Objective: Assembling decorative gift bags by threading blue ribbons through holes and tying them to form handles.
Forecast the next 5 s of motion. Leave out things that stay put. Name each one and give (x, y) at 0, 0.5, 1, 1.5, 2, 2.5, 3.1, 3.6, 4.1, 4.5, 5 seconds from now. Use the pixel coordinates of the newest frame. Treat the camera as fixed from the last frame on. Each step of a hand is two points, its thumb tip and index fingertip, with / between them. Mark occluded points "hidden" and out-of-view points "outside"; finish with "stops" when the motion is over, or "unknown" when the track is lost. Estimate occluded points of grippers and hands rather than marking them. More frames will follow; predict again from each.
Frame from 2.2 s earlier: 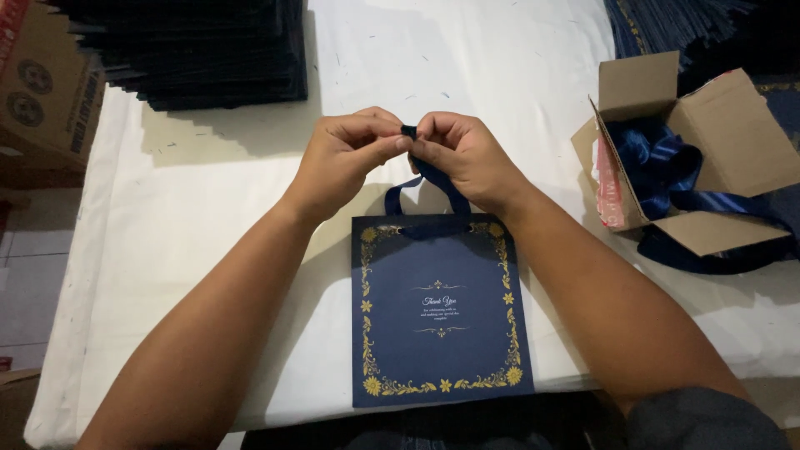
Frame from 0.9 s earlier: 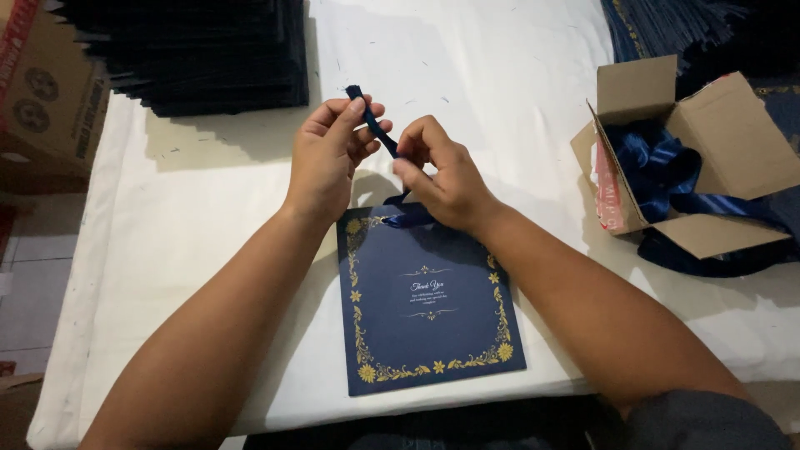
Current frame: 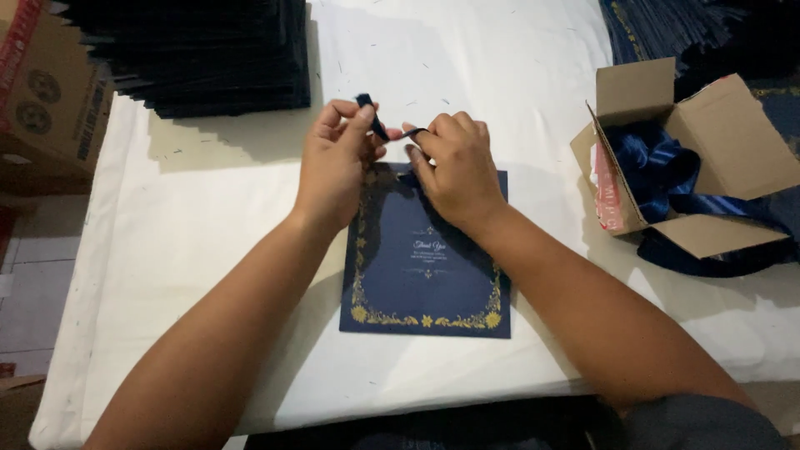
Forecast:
blue satin ribbon: (402, 135) (396, 153) (393, 150) (396, 152) (398, 151) (404, 153) (394, 157) (395, 162) (411, 155) (405, 149) (404, 144)
left hand: (371, 109)/(370, 114) (383, 152)/(372, 70) (389, 156)/(351, 46) (383, 152)/(375, 67) (387, 148)/(378, 76) (386, 154)/(392, 76) (375, 131)/(357, 87) (383, 142)/(377, 92) (406, 150)/(404, 139) (390, 133)/(395, 134) (391, 131)/(394, 136)
right hand: (410, 146)/(417, 151) (391, 140)/(409, 162) (393, 163)/(398, 169) (412, 154)/(410, 154) (410, 154)/(405, 149) (403, 149)/(387, 113) (400, 145)/(396, 143) (405, 151)/(398, 153) (410, 147)/(410, 148) (407, 146)/(409, 145) (413, 143)/(404, 148)

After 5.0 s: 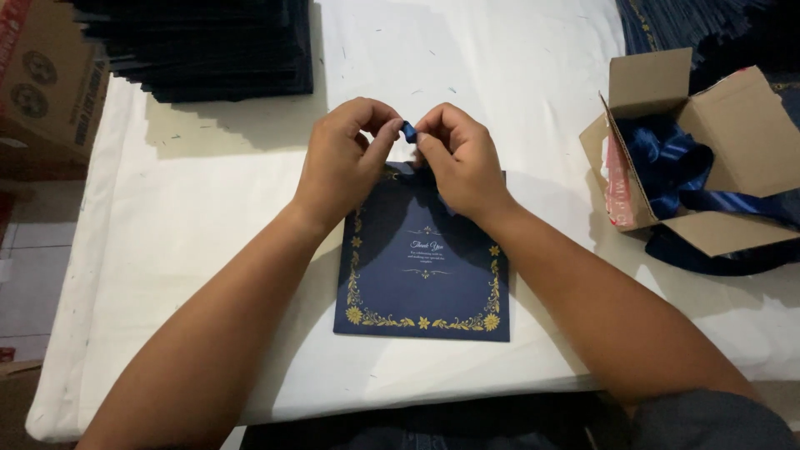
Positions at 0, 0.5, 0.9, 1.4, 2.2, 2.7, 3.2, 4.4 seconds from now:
blue satin ribbon: (410, 135) (408, 124) (426, 119) (439, 131) (429, 138) (424, 130) (422, 144) (419, 145)
left hand: (397, 121)/(401, 126) (385, 103)/(400, 100) (427, 144)/(437, 134) (423, 146)/(434, 149) (421, 148)/(434, 152) (422, 147)/(433, 152) (424, 135)/(414, 85) (413, 129)/(415, 126)
right hand: (420, 134)/(410, 140) (417, 122)/(410, 133) (417, 124)/(431, 121) (417, 139)/(425, 132) (435, 128)/(439, 126) (418, 131)/(425, 123) (433, 116)/(433, 117) (422, 134)/(423, 143)

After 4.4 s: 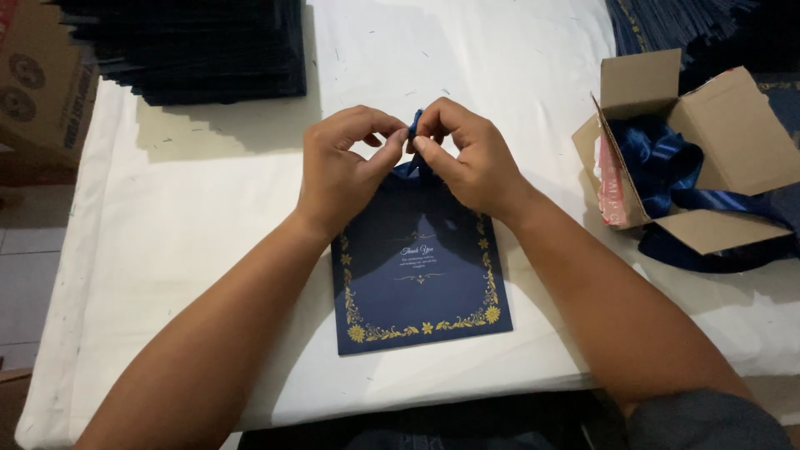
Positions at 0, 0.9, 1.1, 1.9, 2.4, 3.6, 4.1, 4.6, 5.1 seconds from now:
navy gift bag with gold border: (420, 259) (420, 259) (421, 258) (526, 299) (527, 339) (406, 241) stops
blue satin ribbon: (412, 148) (406, 163) (417, 148) (525, 356) (516, 381) hidden hidden hidden hidden
blue satin ribbon: hidden hidden hidden hidden hidden hidden hidden (696, 197) (773, 175)
left hand: (406, 131)/(409, 128) (397, 138)/(395, 124) (378, 180)/(375, 169) (460, 390)/(472, 388) (482, 426)/(453, 426) (160, 93)/(175, 24) (445, 237)/(447, 162) stops
right hand: (415, 136)/(416, 145) (410, 143)/(411, 132) (427, 115)/(441, 107) (511, 424)/(478, 322) (549, 449)/(550, 345) (427, 371)/(417, 263) (701, 166)/(722, 158) (713, 202)/(719, 208) (795, 135)/(791, 134)

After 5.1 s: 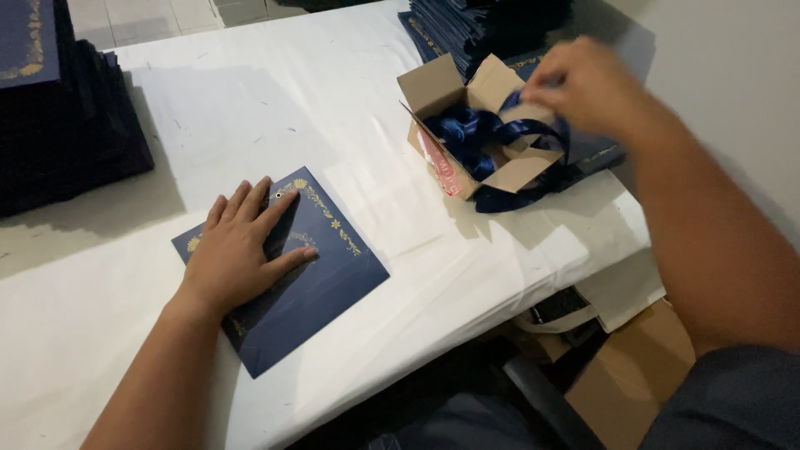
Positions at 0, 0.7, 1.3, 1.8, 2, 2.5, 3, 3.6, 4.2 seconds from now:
blue satin ribbon: (531, 125) (305, 239) (351, 162) (386, 170) (382, 172) (379, 171) (377, 170) (386, 175) (384, 174)
left hand: (314, 253)/(294, 190) (296, 269)/(279, 200) (288, 247)/(285, 228) (267, 218)/(234, 179) (270, 219)/(234, 176) (262, 207)/(242, 181) (251, 208)/(252, 198) (240, 199)/(246, 193) (261, 215)/(256, 199)
right hand: (528, 94)/(530, 94) (284, 273)/(285, 264) (256, 233)/(230, 200) (269, 212)/(262, 179) (267, 220)/(239, 185) (261, 219)/(260, 209) (266, 209)/(270, 205) (273, 203)/(271, 208) (272, 206)/(270, 212)

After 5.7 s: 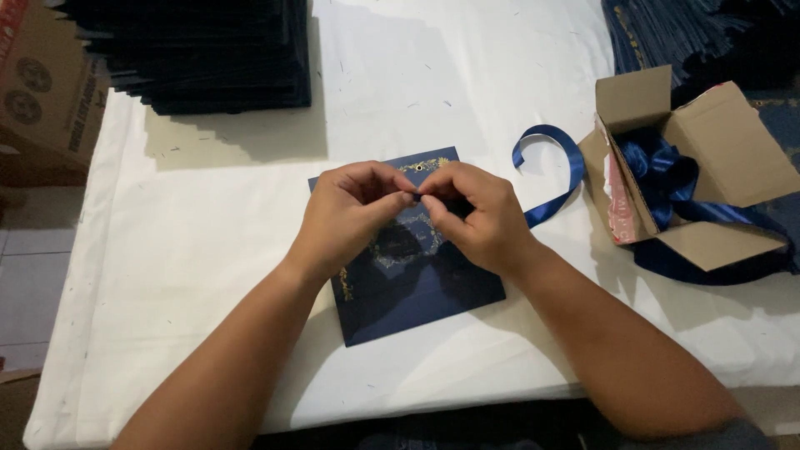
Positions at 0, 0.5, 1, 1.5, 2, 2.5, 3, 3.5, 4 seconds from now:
navy gift bag with gold border: (406, 245) (406, 245) (406, 245) (406, 245) (410, 245) (426, 269) (437, 283) stops
blue satin ribbon: (568, 193) (567, 195) (574, 201) (579, 189) (580, 171) (587, 188) stops
left hand: (412, 199)/(417, 189) (406, 203)/(416, 195) (416, 199)/(420, 189) (408, 197)/(415, 202) (420, 170)/(406, 159) (414, 183)/(423, 185) (425, 196)/(440, 190) (438, 199)/(444, 186) (439, 204)/(441, 195)
right hand: (425, 194)/(419, 193) (432, 181)/(417, 195) (425, 181)/(423, 193) (422, 195)/(422, 195) (454, 162)/(455, 165) (441, 181)/(446, 189) (451, 187)/(458, 195) (451, 196)/(455, 199) (446, 203)/(451, 209)

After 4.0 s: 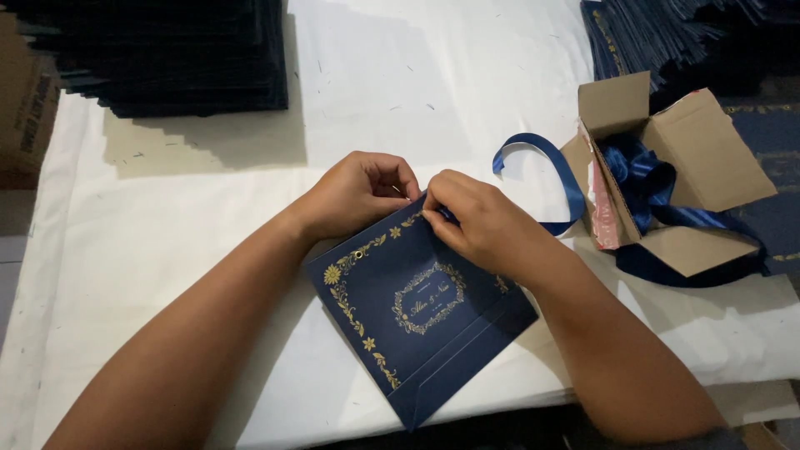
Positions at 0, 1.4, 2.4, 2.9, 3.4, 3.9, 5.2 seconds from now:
navy gift bag with gold border: (424, 301) (408, 280) (409, 297) stops
blue satin ribbon: (575, 198) (540, 181) (427, 174) (373, 124) (436, 163) (423, 221) (431, 183)
left hand: (421, 212)/(423, 203) (345, 143)/(357, 125) (437, 201)/(429, 193) (326, 43)/(344, 45) (365, 179)/(365, 160) (386, 209)/(381, 217) (372, 216)/(377, 208)
right hand: (428, 211)/(434, 218) (417, 232)/(410, 161) (445, 161)/(425, 141) (416, 176)/(404, 151) (478, 183)/(514, 100) (384, 237)/(392, 188) (394, 212)/(386, 211)

